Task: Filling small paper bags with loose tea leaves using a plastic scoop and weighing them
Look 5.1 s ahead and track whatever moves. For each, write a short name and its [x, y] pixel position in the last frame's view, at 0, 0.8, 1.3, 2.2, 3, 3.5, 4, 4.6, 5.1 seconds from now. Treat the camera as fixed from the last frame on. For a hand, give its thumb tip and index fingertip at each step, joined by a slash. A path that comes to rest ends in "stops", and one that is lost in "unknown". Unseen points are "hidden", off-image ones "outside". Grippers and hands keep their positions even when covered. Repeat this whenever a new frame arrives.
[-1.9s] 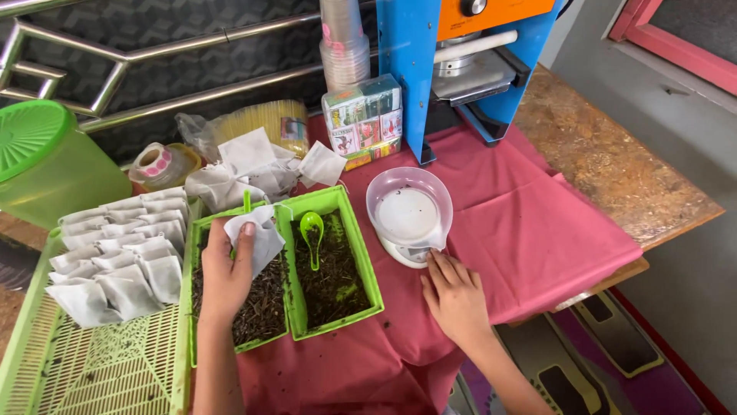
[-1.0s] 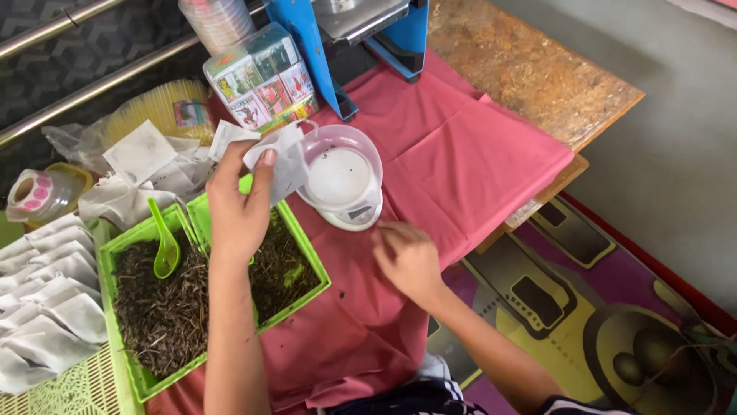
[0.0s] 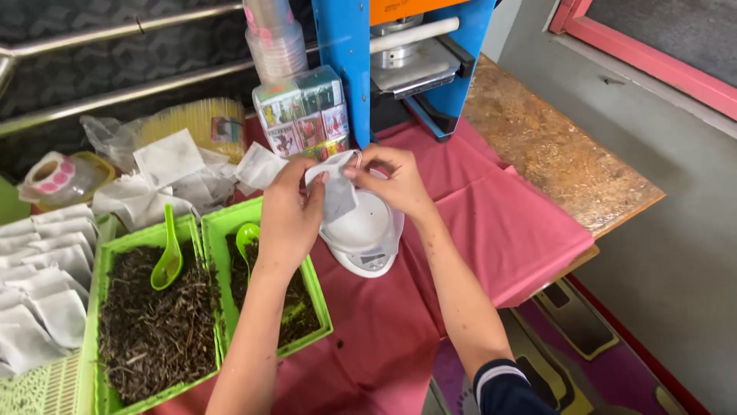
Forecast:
white paper tea bag with string: [335, 186] [345, 181] [345, 181] [345, 181] [345, 180] [342, 177] [335, 179] [325, 171] [313, 168]
left hand: [321, 176]/[324, 170] [318, 176]/[310, 151] [320, 170]/[312, 155] [328, 181]/[319, 168] [327, 182]/[321, 170] [322, 176]/[297, 170] [314, 171]/[309, 171] [297, 160]/[298, 164] [284, 164]/[286, 166]
right hand: [342, 178]/[347, 168] [359, 159]/[373, 134] [377, 135]/[373, 148] [373, 142]/[366, 148] [360, 159]/[355, 149] [362, 163]/[359, 153] [354, 166]/[349, 163] stops

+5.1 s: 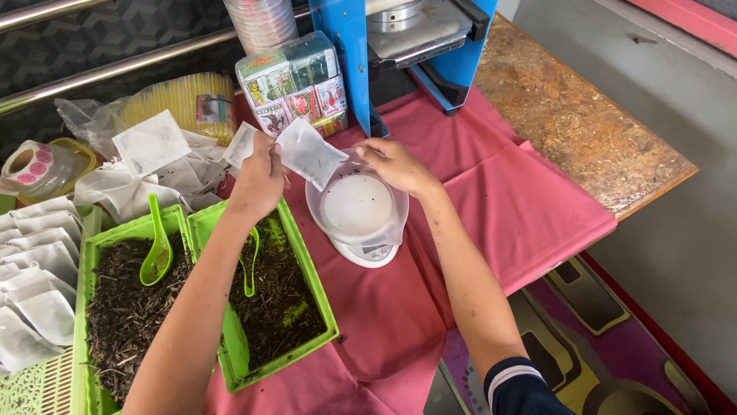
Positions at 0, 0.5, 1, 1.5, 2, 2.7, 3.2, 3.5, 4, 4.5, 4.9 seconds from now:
white paper tea bag with string: [309, 153] [297, 149] [286, 132] [216, 188] [68, 249] [140, 246] [178, 214] [187, 213] [188, 217] [186, 216] [194, 216]
left hand: [276, 150]/[279, 152] [264, 148]/[267, 147] [244, 131]/[252, 131] [165, 167]/[179, 174] [37, 218]/[43, 214] [108, 238]/[125, 229] [171, 238]/[173, 219] [188, 234]/[177, 206] [190, 224]/[196, 213] [195, 230]/[191, 216] [212, 235]/[203, 221]
right hand: [358, 149]/[351, 147] [360, 149]/[351, 147] [363, 151]/[354, 145] [376, 121]/[372, 121] [191, 296]/[189, 270] [201, 273]/[192, 252] [225, 229]/[223, 223] [211, 230]/[206, 214] [194, 229]/[202, 229] [213, 227]/[211, 218] [212, 221]/[211, 214]

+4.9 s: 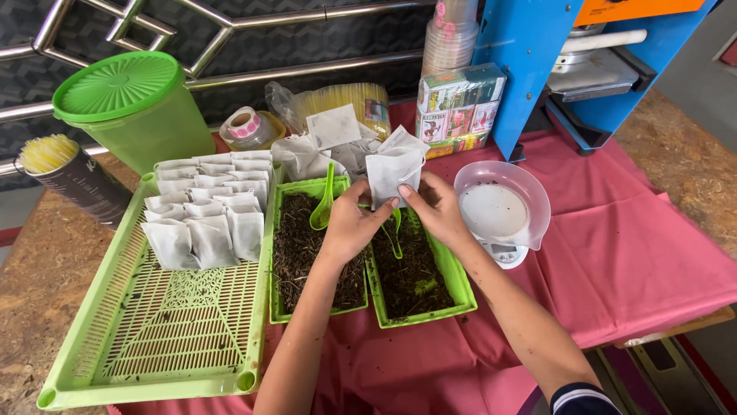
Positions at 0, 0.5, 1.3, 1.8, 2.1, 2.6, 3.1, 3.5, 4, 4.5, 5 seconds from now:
white paper tea bag with string: [393, 179] [395, 164] [392, 156] [395, 156] [395, 157] [395, 154] [399, 155] [395, 169] [393, 180] [393, 186] [392, 188]
left hand: [395, 198]/[382, 189] [389, 188]/[377, 173] [386, 190]/[378, 174] [380, 189]/[376, 178] [385, 189]/[380, 179] [380, 188]/[383, 186] [379, 187]/[383, 187] [385, 189]/[378, 178] [385, 189]/[378, 179] stops

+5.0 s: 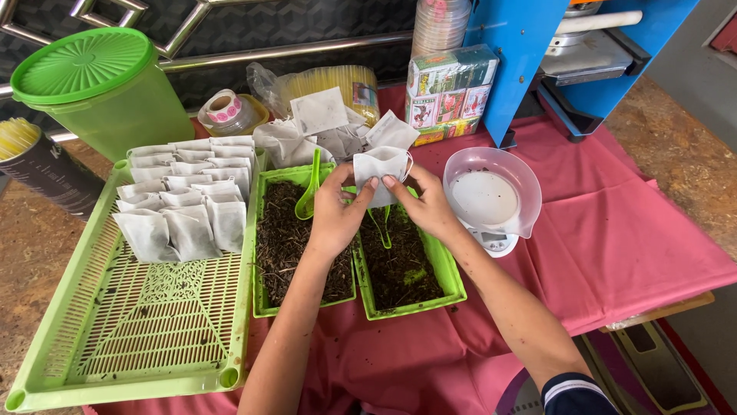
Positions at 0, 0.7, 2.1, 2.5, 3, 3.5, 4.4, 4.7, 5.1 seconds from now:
white paper tea bag with string: [380, 175] [378, 179] [382, 187] [371, 173] [371, 177] [371, 176] [373, 143] [379, 148] [386, 155]
left hand: [373, 177]/[368, 171] [367, 182]/[366, 171] [371, 191]/[369, 182] [362, 174]/[360, 165] [356, 170]/[351, 165] [352, 168]/[346, 165] [362, 170]/[353, 150] [361, 172]/[344, 135] [367, 180]/[370, 142]
right hand: [383, 177]/[381, 163] [381, 177]/[380, 172] [384, 188]/[391, 186] [379, 187]/[382, 182] [375, 190]/[384, 192] [380, 188]/[380, 188] [385, 185]/[403, 140] [381, 188]/[413, 133] [379, 189]/[397, 143]

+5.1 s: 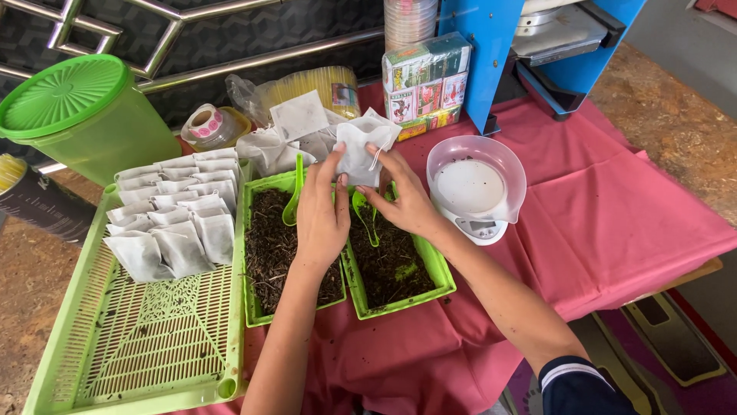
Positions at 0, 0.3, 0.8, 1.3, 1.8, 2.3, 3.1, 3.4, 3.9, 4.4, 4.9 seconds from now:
white paper tea bag with string: [359, 154] [363, 158] [361, 163] [359, 176] [361, 172] [357, 172] [354, 178] [352, 176] [357, 175] [360, 172] [355, 168]
left hand: [343, 181]/[340, 144] [342, 188]/[353, 151] [358, 202]/[349, 146] [359, 203]/[343, 162] [355, 197]/[346, 168] [356, 198]/[339, 166] [349, 185]/[342, 154] [350, 181]/[344, 157] [361, 194]/[346, 152] [361, 195]/[348, 153] [352, 187]/[339, 153]
right hand: [358, 189]/[368, 141] [357, 192]/[359, 144] [363, 198]/[365, 150] [363, 200]/[368, 150] [366, 187]/[381, 148] [367, 191]/[374, 150] [358, 197]/[364, 152] [354, 199]/[363, 149] [360, 193]/[370, 145] [362, 192]/[371, 140] [382, 165]/[375, 146]

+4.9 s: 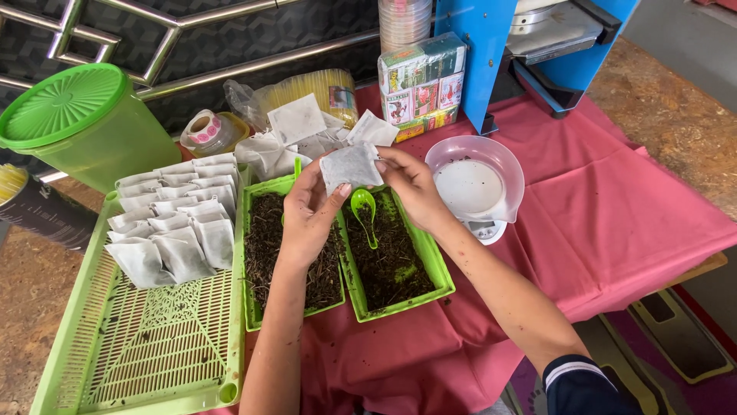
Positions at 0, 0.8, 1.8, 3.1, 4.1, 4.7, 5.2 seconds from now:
left hand: [347, 187]/[334, 154] [355, 191]/[340, 154] [350, 185]/[336, 157] [336, 180]/[327, 174] [354, 185]/[337, 161] [343, 176]/[340, 176] [337, 174]/[333, 180]
right hand: [377, 165]/[370, 147] [366, 170]/[364, 133] [361, 179]/[360, 145] [363, 175]/[366, 155] [363, 173]/[370, 146] [361, 179]/[361, 153] [358, 186]/[360, 160]

